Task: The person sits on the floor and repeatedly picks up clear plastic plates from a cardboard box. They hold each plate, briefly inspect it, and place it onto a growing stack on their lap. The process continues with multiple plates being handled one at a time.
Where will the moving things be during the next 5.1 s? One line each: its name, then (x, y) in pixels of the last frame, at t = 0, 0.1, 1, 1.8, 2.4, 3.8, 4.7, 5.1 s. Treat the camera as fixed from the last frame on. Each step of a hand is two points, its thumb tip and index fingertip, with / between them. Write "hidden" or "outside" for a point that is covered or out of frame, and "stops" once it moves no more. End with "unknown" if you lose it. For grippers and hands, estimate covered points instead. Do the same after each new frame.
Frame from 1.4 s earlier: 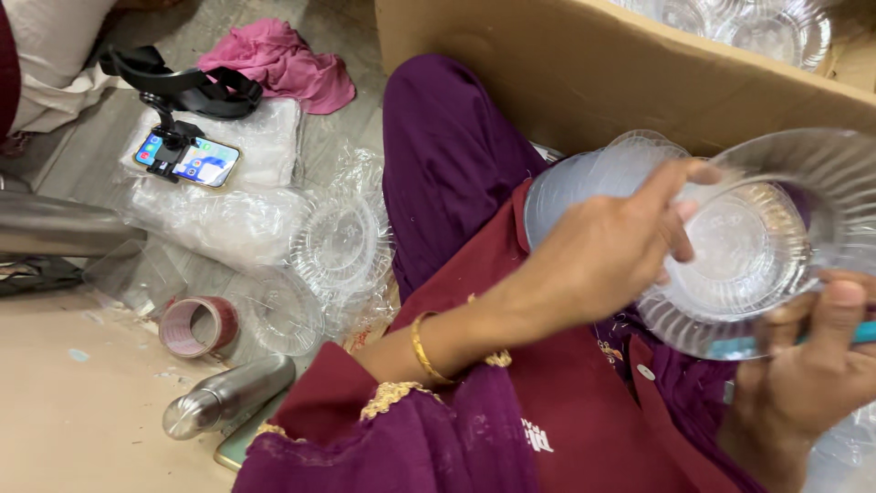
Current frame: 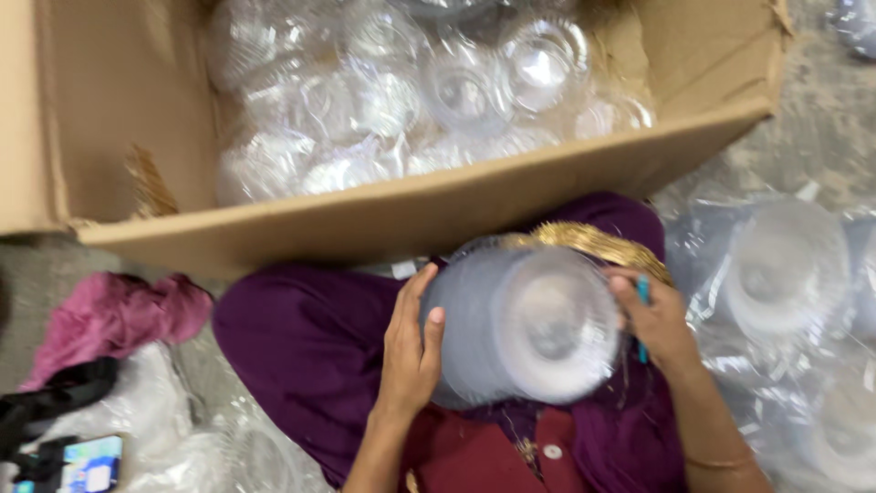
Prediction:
blue box cutter: (643, 312) (643, 306) (671, 298) (700, 292) (679, 270) (670, 304) (674, 328) (636, 376)
tall stack of clear plates: (517, 326) (524, 314) (522, 458) stops
clear plastic plate: hidden hidden hidden (503, 96) (773, 224) (554, 294) (572, 275) (533, 285)
small bunch of clear plates: hidden hidden (478, 100) (473, 103) (470, 105) (546, 340) (437, 412) (369, 423)
left hand: (437, 306)/(430, 268) (422, 284)/(419, 253) (256, 181)/(289, 146) (443, 139)/(465, 129) (449, 95)/(431, 94) (437, 315)/(468, 224) (379, 351)/(386, 308) (348, 358)/(334, 313)
right hand: (614, 283)/(604, 277) (627, 274)/(612, 279) (670, 253)/(627, 276) (712, 222)/(664, 216) (747, 212)/(715, 206) (616, 283)/(624, 241) (664, 278)/(662, 266) (617, 331)/(613, 296)

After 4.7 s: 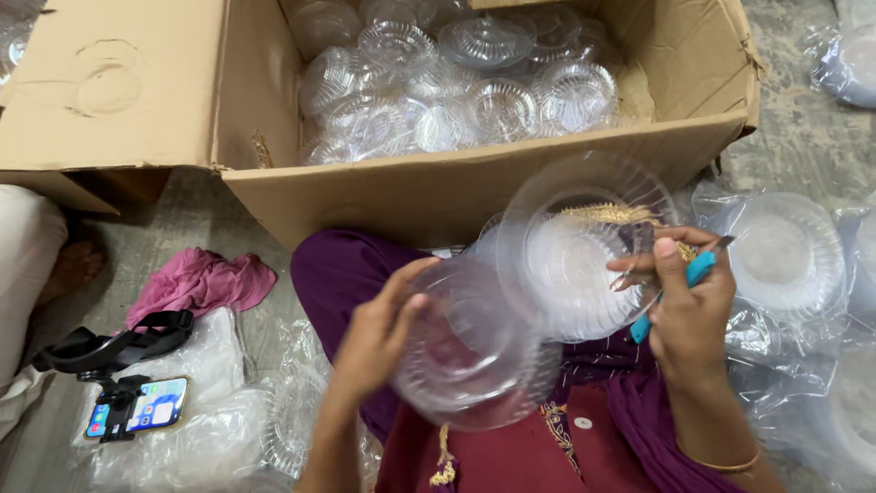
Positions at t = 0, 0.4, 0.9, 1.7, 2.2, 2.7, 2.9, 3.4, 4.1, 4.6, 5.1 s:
blue box cutter: (680, 285) (648, 328) (659, 336) (668, 324) (681, 318) (640, 335) (630, 334) (668, 309) (692, 293) (733, 295) (630, 318)
clear plastic plate: (589, 244) (556, 250) (563, 254) (548, 264) (562, 274) (539, 252) (541, 243) (527, 233) (597, 278) (609, 273) hidden
small bunch of clear plates: (468, 345) (404, 376) (405, 361) (405, 361) (405, 361) (405, 361) (405, 361) (405, 361) (399, 371) (405, 363) (405, 363)
clear plastic plate: hidden hidden hidden hidden hidden hidden hidden hidden (398, 367) (371, 295) (518, 274)
left hand: (421, 296)/(428, 264) (389, 318)/(381, 278) (492, 296)/(503, 254) (530, 313)/(551, 284) (534, 322)/(562, 297) (526, 307)/(546, 276) (540, 301)/(551, 265) (533, 298)/(534, 252) (350, 316)/(350, 311) (305, 282)/(307, 273) (450, 277)/(447, 246)
right hand: (667, 238)/(666, 232) (629, 285)/(624, 260) (634, 298)/(632, 272) (635, 362)/(639, 315) (638, 399)/(665, 325) (610, 361)/(625, 327) (578, 390)/(619, 324) (628, 310)/(650, 292) (651, 287)/(673, 269) (691, 273)/(700, 262) (590, 285)/(577, 283)

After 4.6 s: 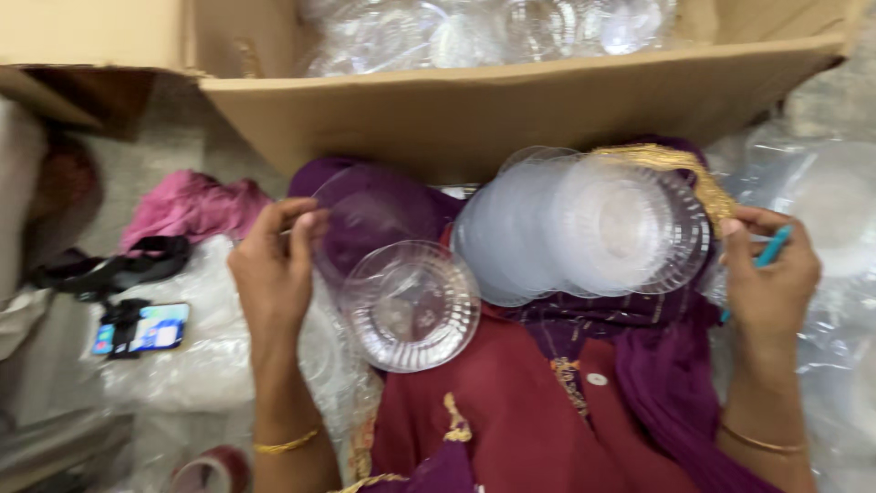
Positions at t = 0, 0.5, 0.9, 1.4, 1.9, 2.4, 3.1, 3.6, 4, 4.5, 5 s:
blue box cutter: (766, 256) (653, 275) (693, 272) (697, 286) (722, 281) (720, 251) (618, 272) (741, 262) (743, 265) (753, 266) (758, 268)
small bunch of clear plates: (409, 305) (409, 305) (409, 305) (409, 305) (409, 305) (392, 300) (409, 301) stops
clear plastic plate: (376, 233) (539, 221) (568, 216) (575, 225) (598, 227) (619, 223) (641, 217) hidden hidden hidden hidden
clear plastic plate: hidden hidden hidden hidden hidden (392, 296) (510, 281) (629, 217) (635, 216) (640, 216) (645, 215)
clear plastic plate: hidden hidden hidden hidden hidden (392, 299) (484, 314) (425, 299) (408, 302) stops
left hand: (306, 215)/(307, 205) (464, 220)/(463, 185) (467, 229)/(475, 184) (472, 233)/(484, 191) (474, 252)/(480, 210) (371, 253)/(368, 233) (452, 229)/(444, 222) (385, 226)/(381, 230) (371, 228)/(365, 232) stops
right hand: (725, 229)/(737, 218) (614, 237)/(599, 233) (664, 232)/(631, 228) (673, 243)/(638, 240) (696, 240)/(681, 217) (690, 238)/(709, 223) (574, 270)/(573, 247) (740, 214)/(691, 214) (743, 212)/(706, 200) (751, 213)/(713, 200) (753, 213)/(718, 200)

